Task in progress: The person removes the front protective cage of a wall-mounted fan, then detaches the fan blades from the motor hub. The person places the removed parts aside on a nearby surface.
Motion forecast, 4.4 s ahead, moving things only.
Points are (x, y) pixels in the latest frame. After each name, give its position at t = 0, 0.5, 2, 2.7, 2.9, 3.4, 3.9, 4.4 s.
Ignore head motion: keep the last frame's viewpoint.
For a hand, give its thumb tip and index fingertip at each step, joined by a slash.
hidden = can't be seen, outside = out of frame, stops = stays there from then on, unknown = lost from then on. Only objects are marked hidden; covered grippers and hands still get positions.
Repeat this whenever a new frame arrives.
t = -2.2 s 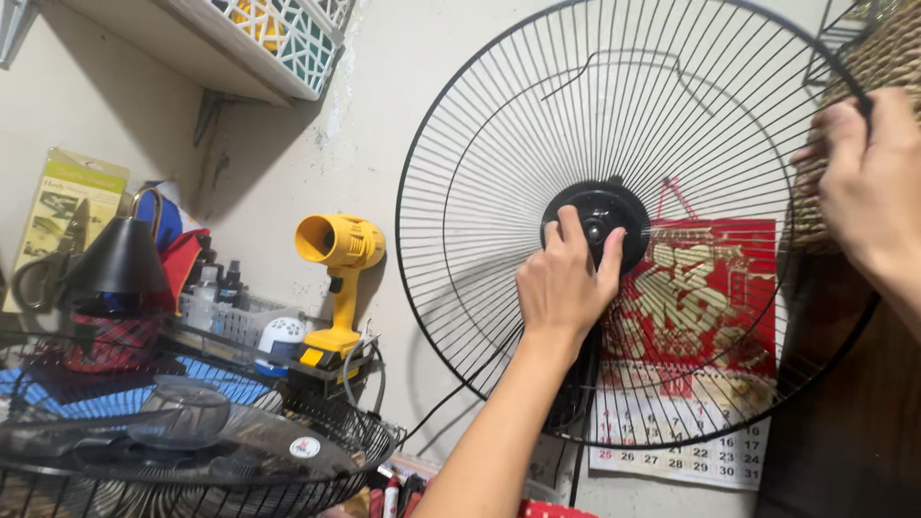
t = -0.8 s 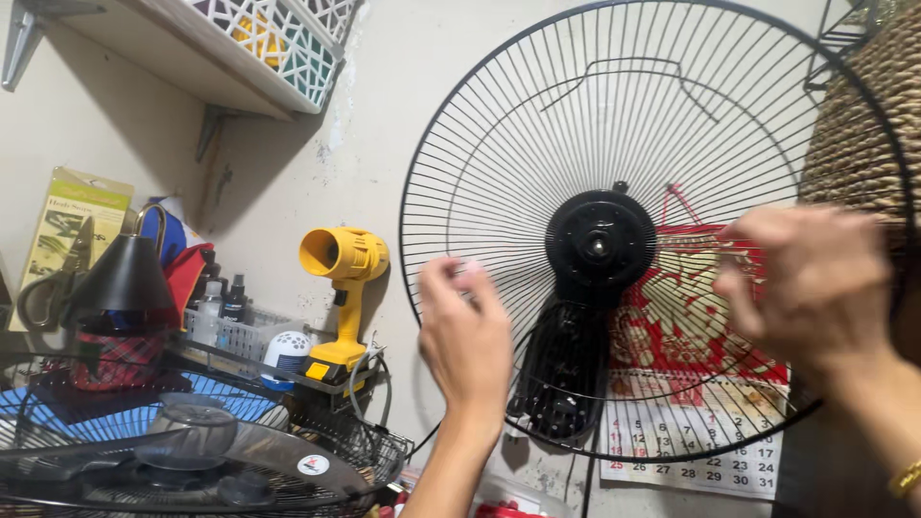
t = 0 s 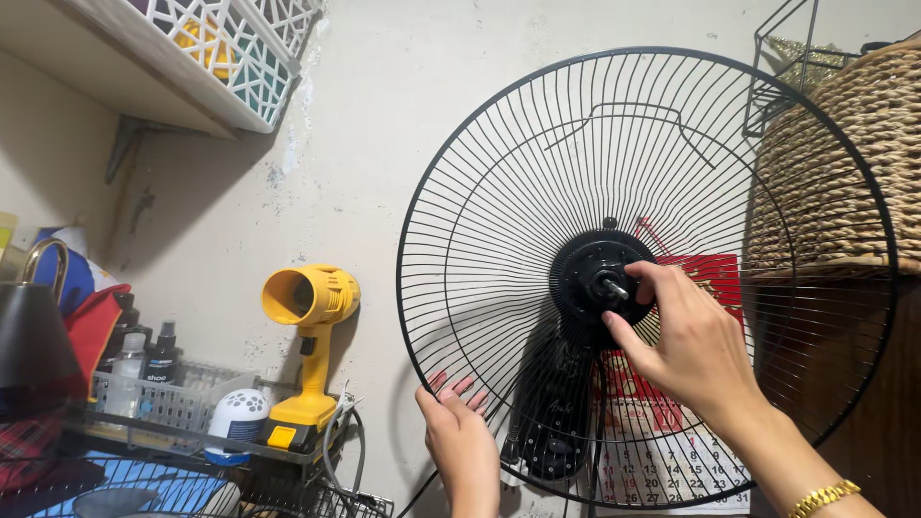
left hand: (445, 392)/(446, 378) (449, 390)/(450, 376) (447, 391)/(448, 373) (449, 388)/(445, 360) (450, 385)/(444, 359) (448, 383)/(441, 359) (452, 383)/(444, 361) (449, 284)/(390, 261)
right hand: (615, 316)/(638, 272) (623, 310)/(643, 266) (585, 285)/(621, 262) (612, 311)/(606, 249) (611, 310)/(592, 245) (607, 311)/(585, 252) (611, 308)/(596, 256) (616, 309)/(596, 259)

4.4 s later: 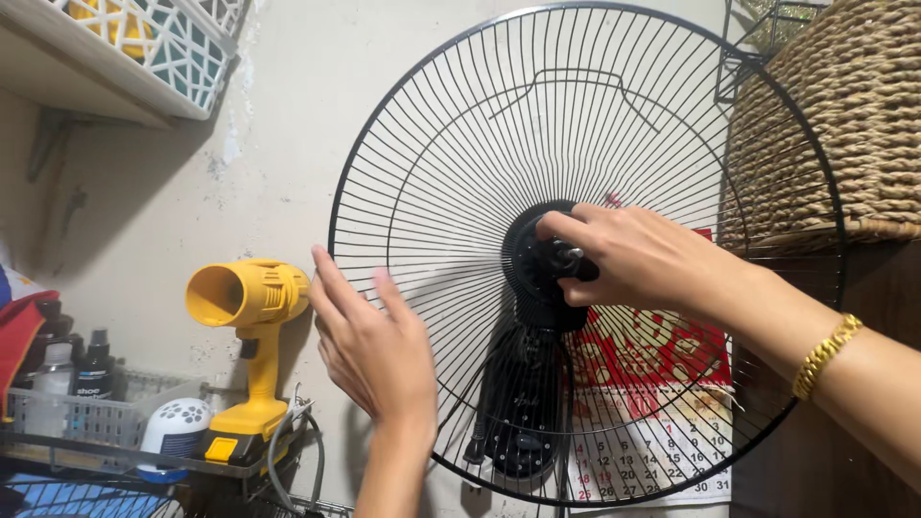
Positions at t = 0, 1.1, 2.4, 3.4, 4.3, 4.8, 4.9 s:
black wire rear fan grille: (583, 256) (583, 246) (583, 240) (626, 247) (631, 264) (614, 258) (613, 260)
black plastic grille lock nut: (560, 259) (570, 260) (574, 259) (598, 258) (601, 269) (593, 256) (594, 259)
left hand: (380, 272)/(309, 249) (340, 249)/(334, 228) (352, 248)/(346, 228) (594, 299)/(582, 236) (587, 296)/(612, 238) stops
right hand: (569, 290)/(546, 236) (567, 295)/(550, 227) (590, 300)/(552, 250) unknown

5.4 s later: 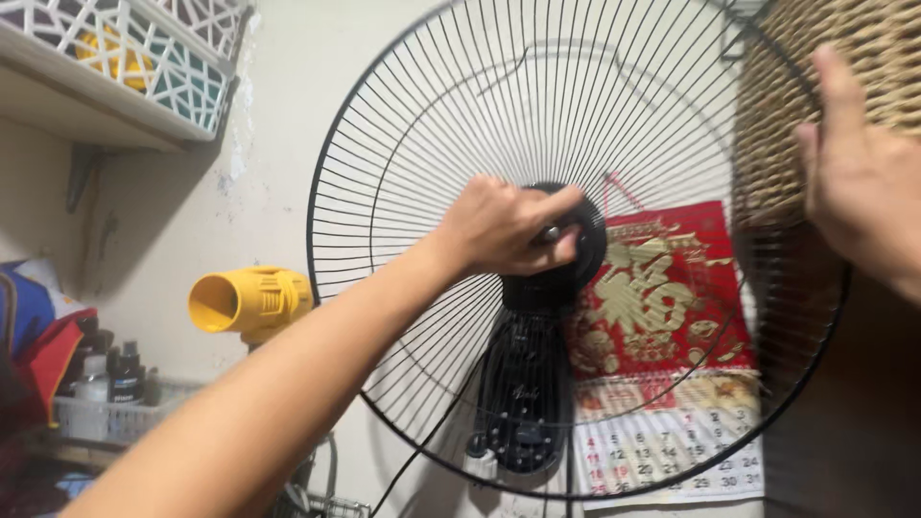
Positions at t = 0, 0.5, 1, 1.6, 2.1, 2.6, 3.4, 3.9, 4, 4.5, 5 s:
black wire rear fan grille: (576, 233) (577, 225) (548, 232) (525, 228) (520, 232) (524, 238) (539, 237) (537, 232) (533, 229) (541, 228) (532, 230)
black plastic grille lock nut: (551, 236) (538, 227) (536, 237) (516, 232) (513, 235) (517, 238) (520, 241) (519, 238) (515, 234) (526, 239) (521, 239)
left hand: (569, 247)/(565, 204) (309, 44)/(279, 29) (338, 117)/(320, 160) (339, 104)/(334, 133) (338, 109)/(330, 141) (339, 113)/(329, 135) (341, 111)/(339, 131) (341, 108)/(337, 127) (343, 110)/(336, 128) (345, 107)/(341, 126) (341, 103)/(336, 118)
right hand: (801, 125)/(838, 45) (590, 247)/(621, 210) (510, 231)/(566, 261) (493, 222)/(556, 228) (492, 230)/(543, 227) (494, 230)/(543, 227) (501, 236)/(541, 225) (493, 225)/(543, 223) (495, 223)/(542, 224) (506, 227)/(546, 228) (506, 240)/(538, 219)

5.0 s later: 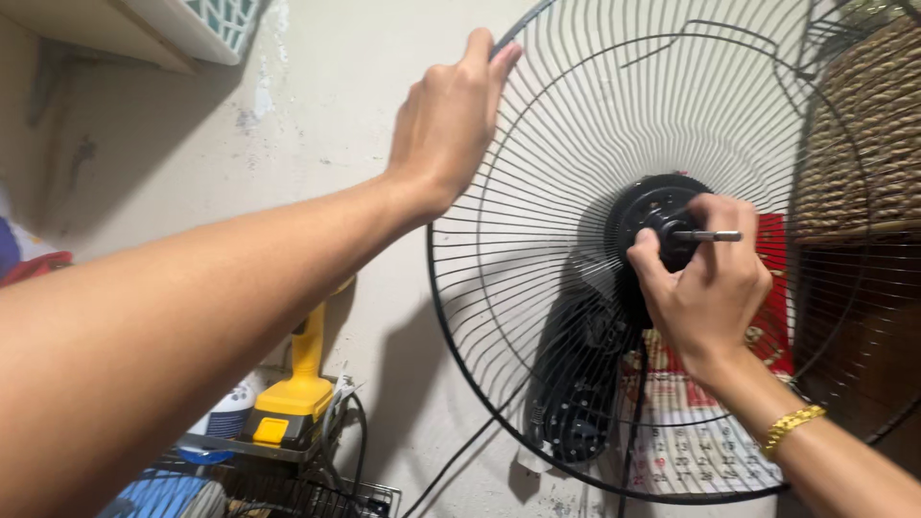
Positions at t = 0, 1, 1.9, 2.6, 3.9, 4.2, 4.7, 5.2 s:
black wire rear fan grille: (691, 230) (714, 219) (716, 221) (719, 209) (717, 217) (728, 219) (735, 219) (700, 214)
black plastic grille lock nut: (673, 237) (688, 228) (701, 234) (700, 223) (695, 230) (695, 231) (710, 230) (707, 225)
left hand: (514, 54)/(487, 70) (501, 65)/(459, 60) (494, 66)/(451, 67) (494, 61)/(451, 60) (494, 61)/(450, 64) (495, 63)/(452, 67) (500, 55)/(457, 57) (487, 62)/(437, 67)
right hand: (646, 236)/(693, 219) (663, 261)/(708, 199) (677, 264)/(684, 196) (688, 260)/(686, 193) (666, 259)/(675, 203) (678, 260)/(701, 211) (673, 252)/(700, 197) (665, 246)/(723, 183)

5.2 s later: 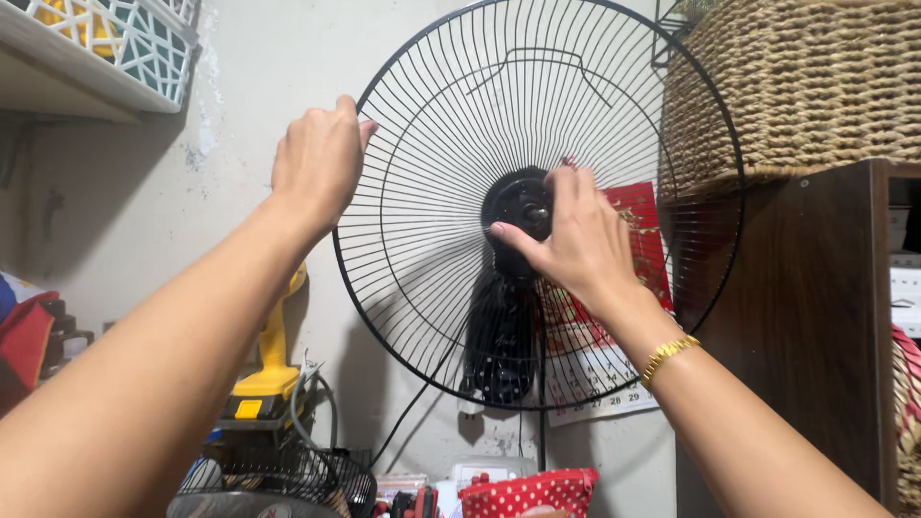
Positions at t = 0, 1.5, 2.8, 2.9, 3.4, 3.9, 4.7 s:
left hand: (371, 124)/(339, 130) (353, 143)/(362, 167) (348, 145)/(359, 167) (348, 143)/(358, 168) (347, 144)/(356, 167) (348, 142)/(357, 165) (343, 137)/(344, 150)
right hand: (509, 231)/(538, 186) (516, 233)/(532, 186) (506, 220)/(526, 193) (512, 224)/(520, 192) (521, 192)/(556, 152) (506, 233)/(517, 182) (502, 231)/(542, 187)

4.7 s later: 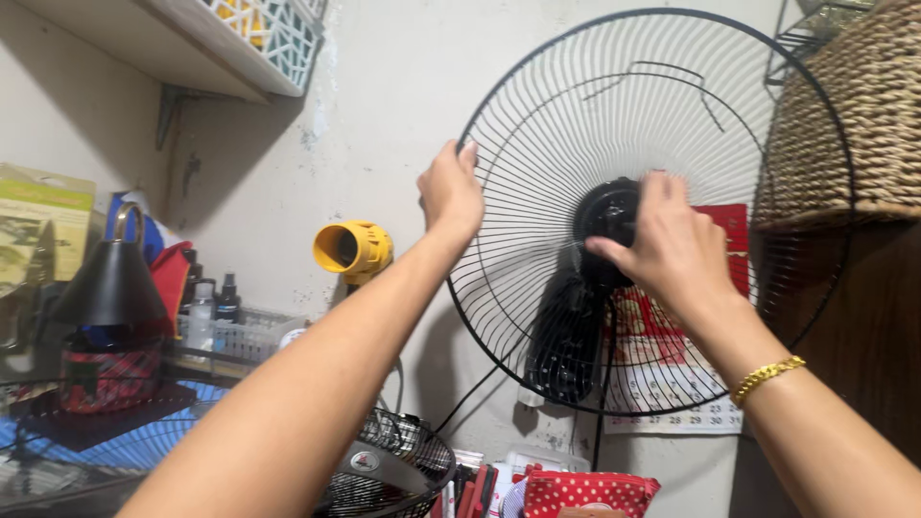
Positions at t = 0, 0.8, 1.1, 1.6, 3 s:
black wire rear fan grille: (645, 213) (646, 214) (637, 211) (647, 215) (687, 221)
black plastic grille lock nut: (623, 222) (626, 227) (620, 220) (627, 221) (645, 216)
right hand: (603, 240)/(651, 203) (622, 231)/(619, 206) (603, 233)/(656, 227) (606, 243)/(670, 192) (661, 249)/(635, 202)

